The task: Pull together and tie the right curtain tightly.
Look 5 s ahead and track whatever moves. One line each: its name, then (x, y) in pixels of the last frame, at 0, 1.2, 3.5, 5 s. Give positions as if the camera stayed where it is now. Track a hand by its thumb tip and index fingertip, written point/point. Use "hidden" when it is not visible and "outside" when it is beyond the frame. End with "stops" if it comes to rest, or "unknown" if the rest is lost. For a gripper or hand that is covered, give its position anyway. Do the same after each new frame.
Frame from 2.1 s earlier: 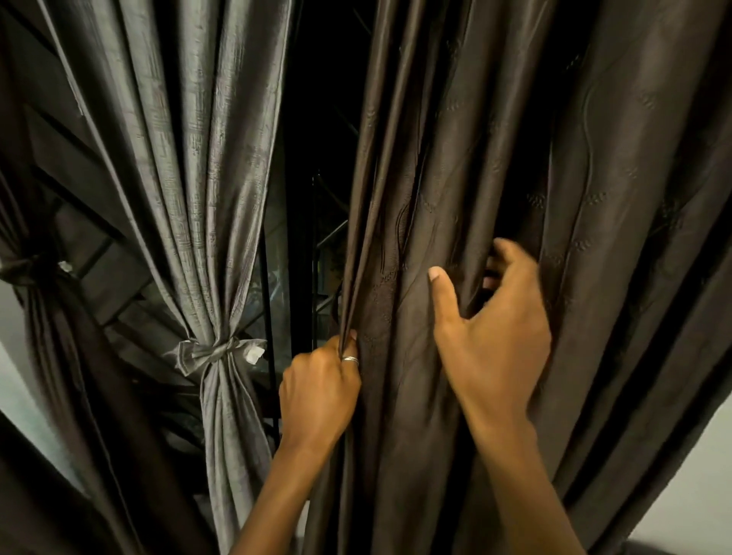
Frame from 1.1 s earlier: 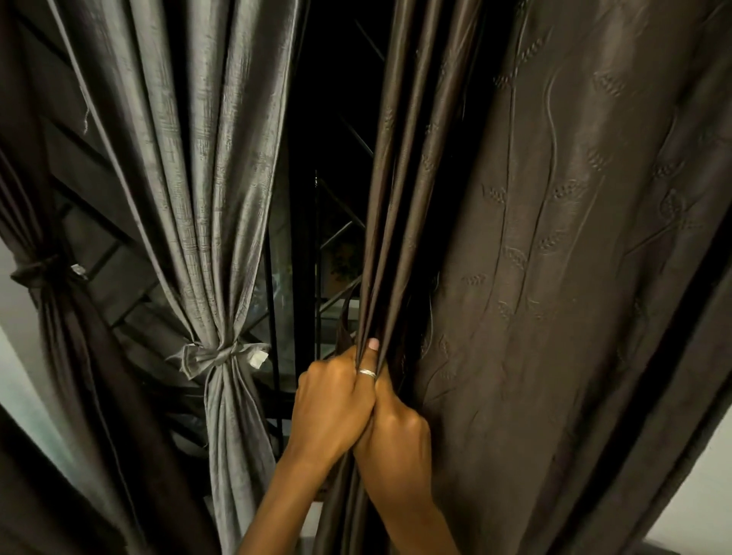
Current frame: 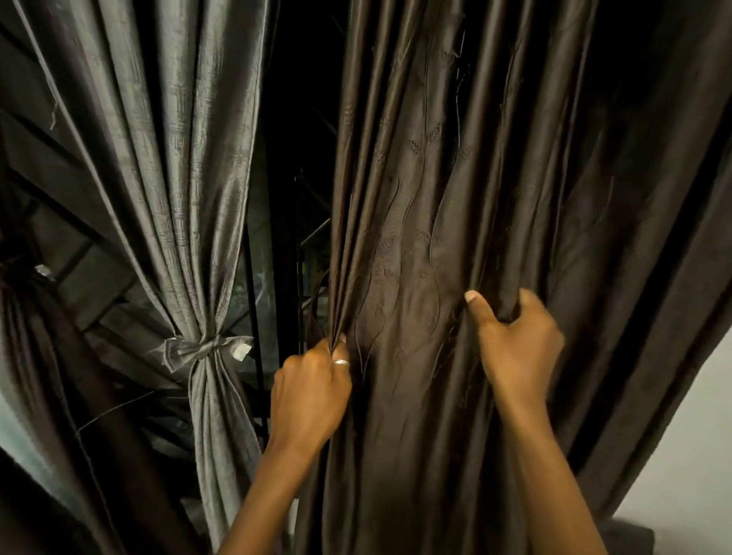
dark brown curtain: (429, 286) (404, 286) (374, 279) (383, 272)
left hand: (341, 340)/(336, 376) (397, 345)/(376, 381) (370, 319)/(367, 333) (351, 308)/(347, 335)
right hand: (474, 290)/(502, 296) (362, 393)/(362, 379) (330, 413)/(338, 336) (425, 306)/(410, 319)

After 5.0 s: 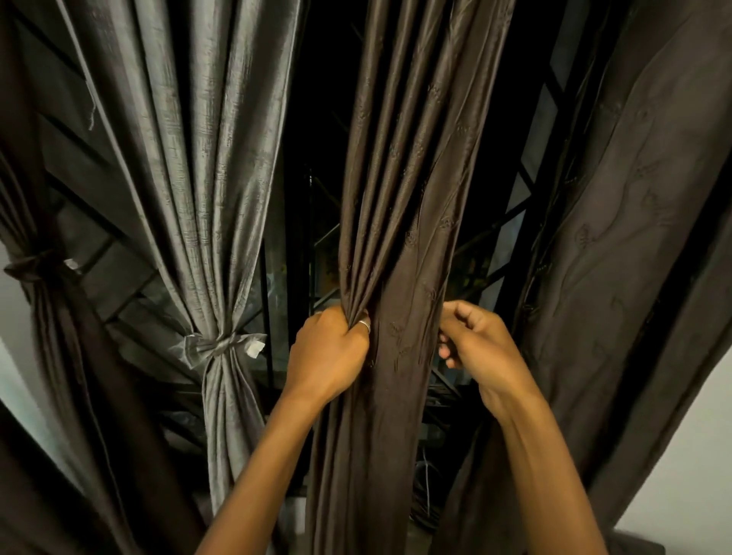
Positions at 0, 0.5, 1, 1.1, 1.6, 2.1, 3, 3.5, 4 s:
dark brown curtain: (395, 275) (385, 279) (380, 278) (382, 279) (386, 274) (394, 272) (374, 266) (380, 265) (382, 264)
brown fabric tie-back: hidden (408, 355) (369, 325) (368, 321) (375, 314) (386, 307) (376, 302) stops
left hand: (363, 309)/(358, 336) (373, 314)/(347, 292) (387, 343)/(367, 327) (386, 349)/(374, 329) (359, 305)/(380, 313) (361, 298)/(381, 314) (363, 301)/(356, 318) (369, 320)/(382, 321) (377, 322)/(357, 328)
right hand: (436, 309)/(421, 322) (417, 330)/(414, 319) (399, 341)/(379, 303) (393, 343)/(375, 302) (352, 365)/(387, 292) (370, 355)/(373, 336) (380, 344)/(376, 335) (393, 287)/(388, 280) (384, 285)/(395, 277)

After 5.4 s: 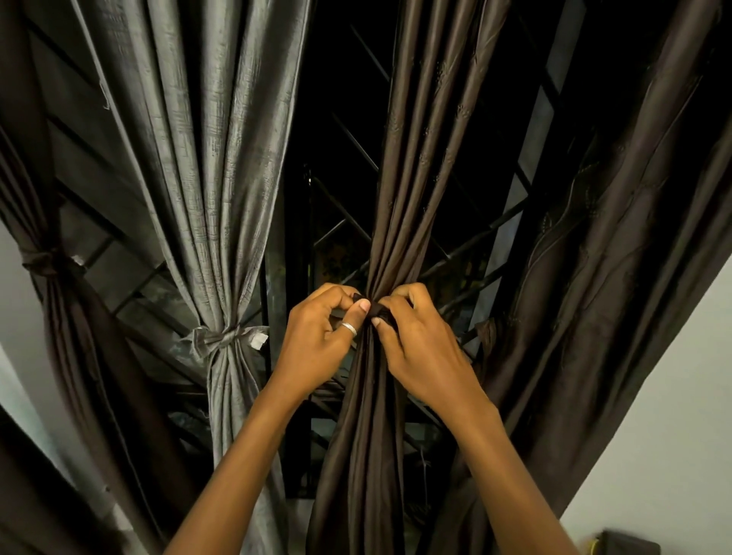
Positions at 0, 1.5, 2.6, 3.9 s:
dark brown curtain: (395, 266) (400, 273) (413, 313) (413, 313)
brown fabric tie-back: (375, 310) (392, 311) (403, 290) (403, 290)
left hand: (362, 303)/(362, 319) (352, 307)/(353, 295) (392, 342)/(394, 332) (509, 358)/(479, 331)
right hand: (376, 317)/(380, 303) (427, 322)/(430, 319) (462, 320)/(471, 309) (472, 396)/(470, 393)

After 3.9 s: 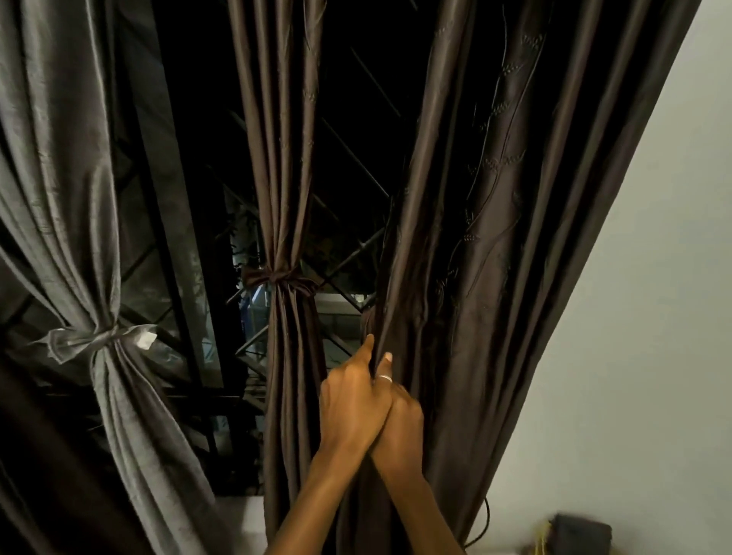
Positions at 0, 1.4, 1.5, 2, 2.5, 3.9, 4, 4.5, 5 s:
dark brown curtain: (475, 275) (446, 312) (447, 311) (460, 308) (461, 306) (470, 300) (470, 303) (482, 306) (480, 299)
left hand: (389, 351)/(367, 323) (356, 332)/(338, 301) (359, 332)/(342, 302) (372, 337)/(369, 318) (397, 331)/(383, 342) (377, 358)/(378, 369) (369, 367)/(363, 390) (365, 359)/(361, 294) (389, 292)/(384, 298)
right hand: (363, 391)/(363, 388) (460, 306)/(502, 285) (448, 328)/(463, 317) (386, 362)/(387, 377) (361, 385)/(361, 386) (368, 318)/(371, 317) (351, 320)/(372, 326) (384, 326)/(387, 333) (392, 353)/(386, 325)

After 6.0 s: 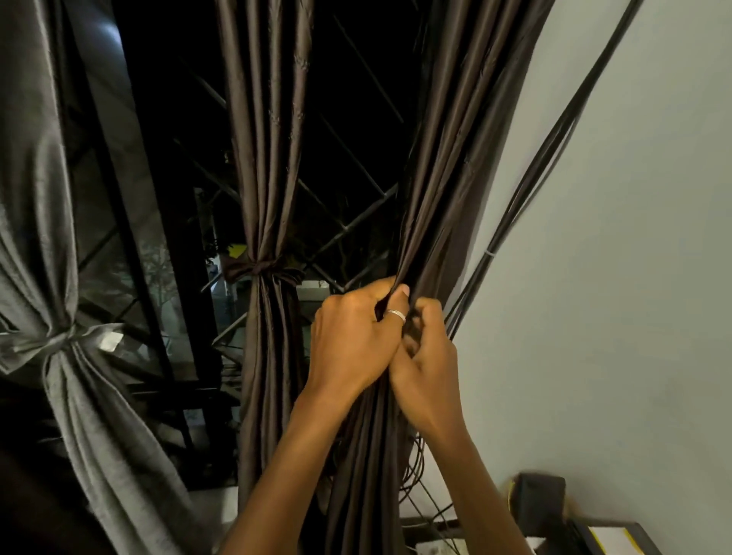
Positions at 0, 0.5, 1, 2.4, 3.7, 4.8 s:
dark brown curtain: (432, 263) (417, 277) (434, 277) (420, 274) (410, 261) (415, 268)
left hand: (400, 287)/(407, 295) (362, 290)/(366, 272) (358, 320)/(351, 305) (398, 308)/(410, 320) (367, 302)/(380, 315) (387, 309)/(351, 324)
right hand: (387, 323)/(394, 315) (409, 325)/(403, 300) (440, 338)/(428, 312) (354, 387)/(362, 322) (406, 318)/(403, 329) (389, 310)/(415, 311)

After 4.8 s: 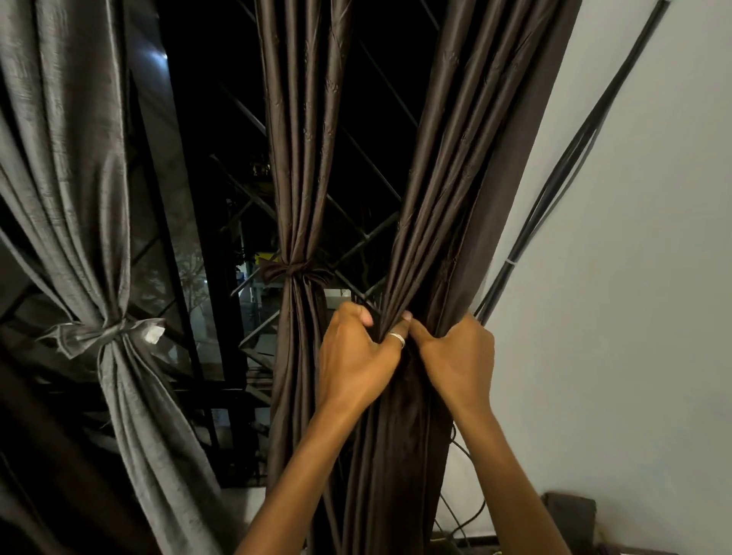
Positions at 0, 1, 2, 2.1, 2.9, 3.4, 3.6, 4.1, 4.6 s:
brown fabric tie-back: hidden hidden hidden hidden (411, 352) (431, 337) (430, 328) (420, 327) (430, 323)
left hand: (407, 313)/(372, 327) (416, 303)/(402, 328) (397, 303)/(370, 335) (402, 304)/(371, 337) (408, 311)/(405, 332) (416, 323)/(423, 333) (412, 320)/(392, 308) (416, 285)/(434, 321) (421, 310)/(432, 329)
right hand: (408, 314)/(434, 317) (407, 314)/(400, 322) (413, 311)/(420, 329) (412, 313)/(436, 344) (432, 304)/(422, 324) (448, 320)/(429, 305) (440, 312)/(443, 297) (430, 315)/(431, 310) (429, 349)/(422, 323)

